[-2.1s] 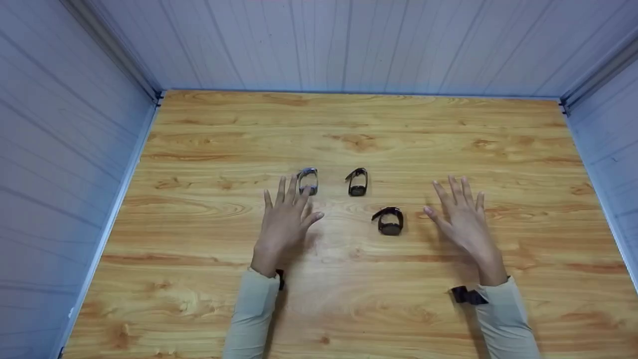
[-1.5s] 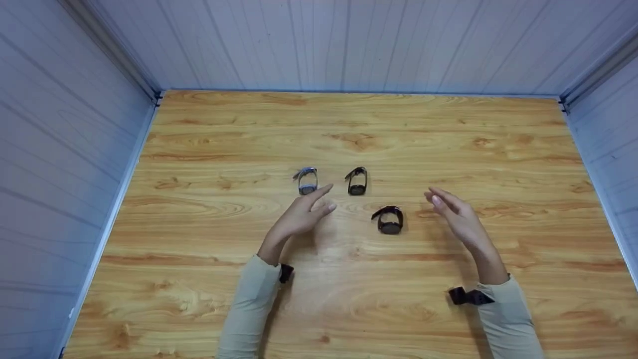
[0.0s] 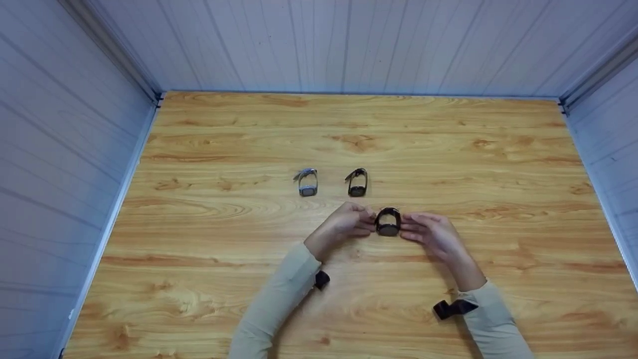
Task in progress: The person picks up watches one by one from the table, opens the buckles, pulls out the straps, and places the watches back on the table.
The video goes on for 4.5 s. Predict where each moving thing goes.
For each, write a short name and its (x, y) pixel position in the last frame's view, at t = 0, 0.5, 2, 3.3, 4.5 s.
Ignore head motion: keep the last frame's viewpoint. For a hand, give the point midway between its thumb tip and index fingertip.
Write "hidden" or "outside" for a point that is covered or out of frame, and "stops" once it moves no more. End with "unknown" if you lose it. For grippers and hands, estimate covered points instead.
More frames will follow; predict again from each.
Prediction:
dark leather-strap round watch: (388, 222) (386, 222) (382, 198) (381, 208) (379, 211)
left hand: (373, 215) (371, 216) (364, 194) (370, 201) (372, 206)
right hand: (404, 214) (400, 214) (398, 193) (390, 202) (385, 205)

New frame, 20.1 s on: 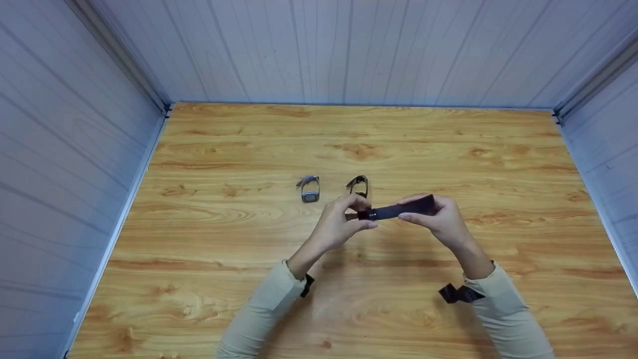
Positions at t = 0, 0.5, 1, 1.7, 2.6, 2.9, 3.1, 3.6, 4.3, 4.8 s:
right hand: (397, 208) (398, 205) (392, 202) (383, 205) (382, 202) (381, 205) (380, 208) (377, 213) stops

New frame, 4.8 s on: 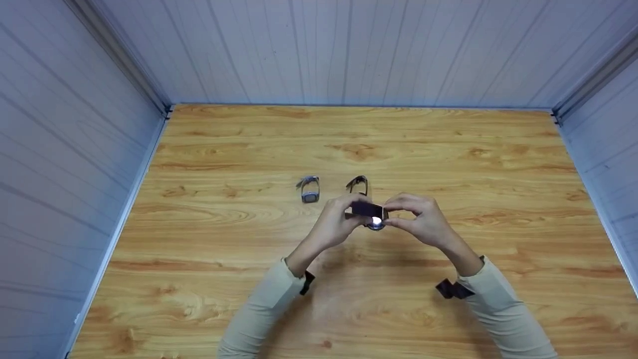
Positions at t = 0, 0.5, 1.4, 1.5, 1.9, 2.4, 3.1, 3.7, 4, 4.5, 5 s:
dark leather-strap round watch: (373, 213) (375, 213) (376, 214) (376, 213) (377, 211) (378, 213) (390, 206) (397, 205) (399, 204) stops
left hand: (370, 210) (365, 209) (358, 209) (356, 209) (357, 204) (358, 201) (374, 191) (381, 189) (380, 190) (379, 189) (372, 187)
right hand: (381, 215) (386, 214) (392, 216) (394, 216) (396, 212) (394, 210) (404, 202) (409, 201) (410, 199) (412, 197) (418, 194)

